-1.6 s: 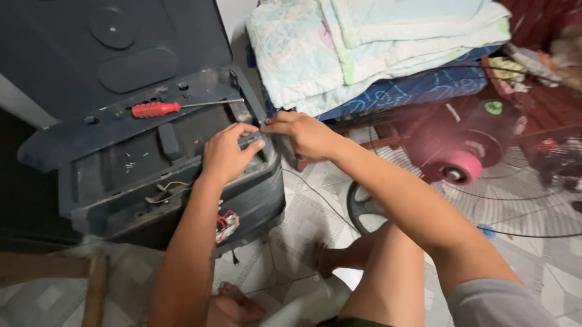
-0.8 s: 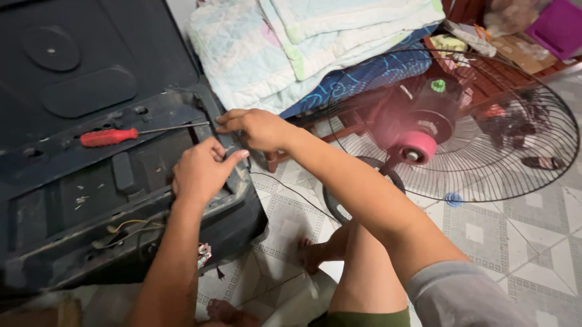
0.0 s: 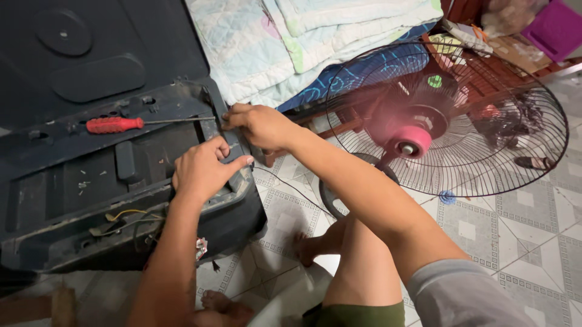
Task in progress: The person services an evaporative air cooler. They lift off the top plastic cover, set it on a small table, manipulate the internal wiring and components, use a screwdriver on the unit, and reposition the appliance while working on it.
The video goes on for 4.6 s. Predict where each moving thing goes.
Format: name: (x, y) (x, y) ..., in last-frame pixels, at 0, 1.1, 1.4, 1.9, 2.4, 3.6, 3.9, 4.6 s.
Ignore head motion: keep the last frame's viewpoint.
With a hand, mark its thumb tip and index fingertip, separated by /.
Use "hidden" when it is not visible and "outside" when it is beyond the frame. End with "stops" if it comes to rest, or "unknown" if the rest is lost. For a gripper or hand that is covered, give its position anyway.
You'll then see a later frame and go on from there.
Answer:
dark gray air cooler: (123, 195) (123, 195) (123, 195) (123, 195) (124, 176) (149, 169) (136, 153) (136, 153)
left hand: (251, 161)/(223, 157) (263, 148)/(234, 143) (251, 150)/(219, 144) (215, 155)/(191, 152) outside outside outside (36, 191)/(11, 185)
right hand: (248, 131)/(225, 126) (257, 124)/(235, 110) (249, 128)/(220, 109) (251, 130)/(216, 106) (226, 112)/(223, 70) (224, 79)/(206, 55) (114, 63)/(109, 57) (54, 163)/(33, 173)

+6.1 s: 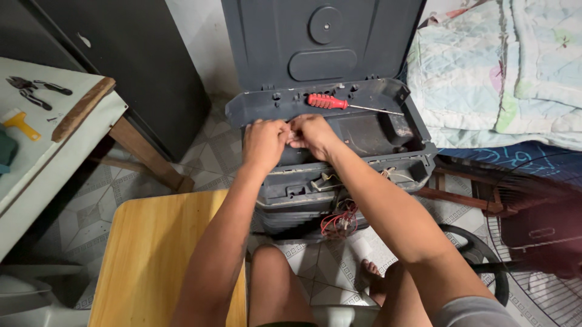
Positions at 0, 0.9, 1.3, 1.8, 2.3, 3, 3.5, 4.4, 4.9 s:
bunch of small screws: hidden hidden hidden (287, 153) (221, 244) (192, 257) (203, 252) stops
left hand: (287, 130)/(286, 131) (285, 165)/(289, 161) (290, 160)/(292, 160) (283, 155)/(279, 148) (214, 247)/(202, 222) (196, 261)/(189, 260) (194, 265)/(186, 257) (189, 265)/(184, 256) (205, 216)/(201, 207)
right hand: (294, 125)/(287, 127) (300, 164)/(298, 150) (297, 163)/(296, 152) (291, 145)/(286, 151) (208, 244)/(205, 243) (192, 263)/(184, 262) (205, 251)/(195, 246) (208, 254)/(198, 247) (245, 205)/(230, 201)

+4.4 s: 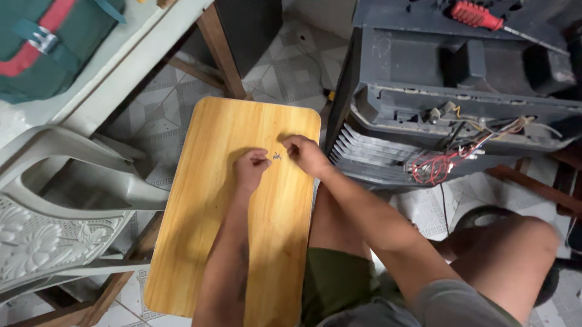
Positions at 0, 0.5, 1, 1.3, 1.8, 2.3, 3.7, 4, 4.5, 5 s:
red-handled screwdriver: (502, 27) (502, 27) (502, 27) (502, 27) (519, 5) outside (270, 211) (264, 218) (260, 221) (322, 213)
long dark plastic control panel cover: (464, 16) (464, 16) (464, 16) (464, 16) outside outside (235, 186) (240, 189) (237, 191) (231, 194)
left hand: (272, 158)/(268, 148) (325, 100)/(323, 90) (399, 40)/(418, 11) (418, 33)/(431, 12) outside (418, 9)/outside (247, 230)/(207, 200) (243, 230)/(214, 200) (245, 220)/(219, 191) (314, 197)/(321, 185)
right hand: (290, 153)/(283, 143) (373, 97)/(360, 88) (403, 82)/(413, 72) (503, 3)/outside outside outside (271, 230)/(256, 232) (265, 235)/(251, 240) (260, 238)/(249, 236) (344, 246)/(331, 242)

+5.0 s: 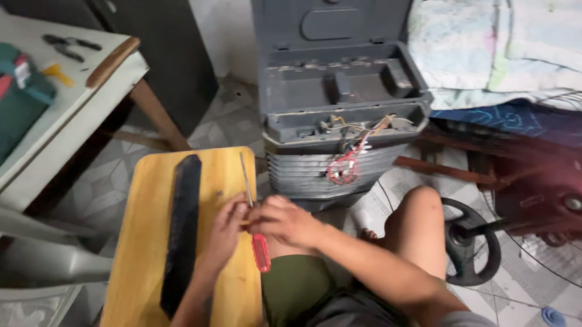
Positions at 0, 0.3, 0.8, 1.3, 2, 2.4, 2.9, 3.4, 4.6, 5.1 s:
red-handled screwdriver: (255, 221) (296, 227) (295, 235) (323, 221) (305, 222) (279, 220) (239, 246) (232, 242) stops
blue bottle cap: hidden hidden hidden (217, 230) (217, 230) (217, 230) (211, 231) (212, 223) (217, 201) (216, 202)
left hand: (240, 206)/(247, 198) (288, 205)/(301, 206) (295, 219)/(308, 217) (277, 196)/(273, 186) (309, 220)/(310, 215) (227, 219)/(210, 199) (210, 242)/(208, 227) (218, 229)/(214, 222) (225, 205)/(204, 193) (226, 204)/(203, 191)
right hand: (265, 233)/(252, 230) (310, 240)/(300, 238) (303, 254)/(302, 233) (332, 230)/(326, 215) (313, 237)/(309, 222) (287, 225)/(281, 217) (256, 240)/(240, 246) (237, 235)/(231, 230) (225, 198)/(219, 191) (221, 199)/(217, 196)

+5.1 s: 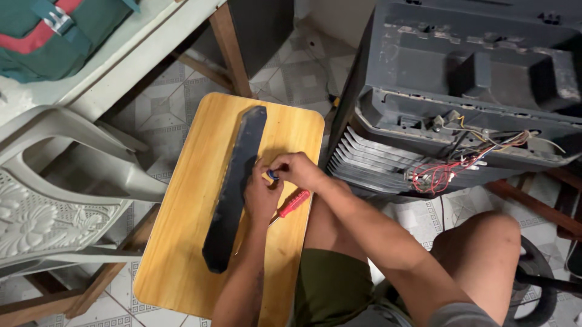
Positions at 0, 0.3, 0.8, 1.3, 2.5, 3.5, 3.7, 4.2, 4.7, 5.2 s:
dark gray air cooler: (464, 102) (464, 102) (464, 102) (464, 102) (464, 102) (464, 102) (464, 102) (464, 102) (469, 103) (472, 114)
left hand: (281, 180)/(261, 158) (281, 180)/(262, 160) (278, 181)/(260, 162) (278, 183)/(261, 163) (284, 183)/(268, 163) (275, 188)/(268, 172) (289, 187)/(280, 174) (442, 117)/(431, 73) (407, 115)/(422, 85) (400, 118)/(420, 89)
right hand: (277, 173)/(274, 168) (283, 164)/(278, 160) (288, 177)/(281, 169) (292, 179)/(288, 175) (278, 170)/(276, 164) (402, 206)/(406, 195) (425, 210)/(431, 198) (520, 208)/(548, 199) outside outside

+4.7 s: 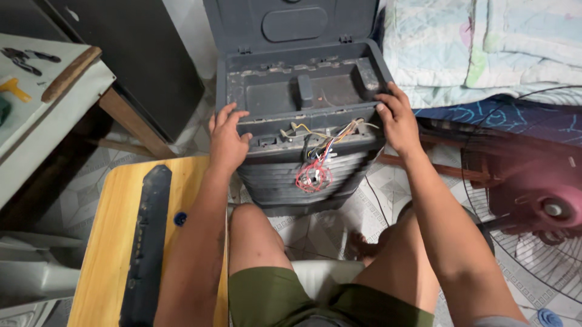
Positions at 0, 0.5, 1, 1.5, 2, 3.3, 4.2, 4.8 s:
dark gray air cooler: (307, 114) (310, 121) (313, 122) (316, 126) (319, 130) (321, 138) (333, 151) (329, 150)
left hand: (249, 138)/(246, 114) (245, 141)/(245, 117) (246, 141)/(247, 119) (254, 166)/(248, 123) (249, 181)/(243, 134) (258, 207)/(248, 165) (265, 206)/(256, 179) (258, 169)/(240, 138)
right hand: (379, 107)/(377, 97) (409, 118)/(394, 115) (412, 127)/(399, 117) (386, 165)/(401, 117) (388, 180)/(404, 130) (394, 194)/(411, 150) (395, 198)/(400, 172) (396, 193)/(409, 145)

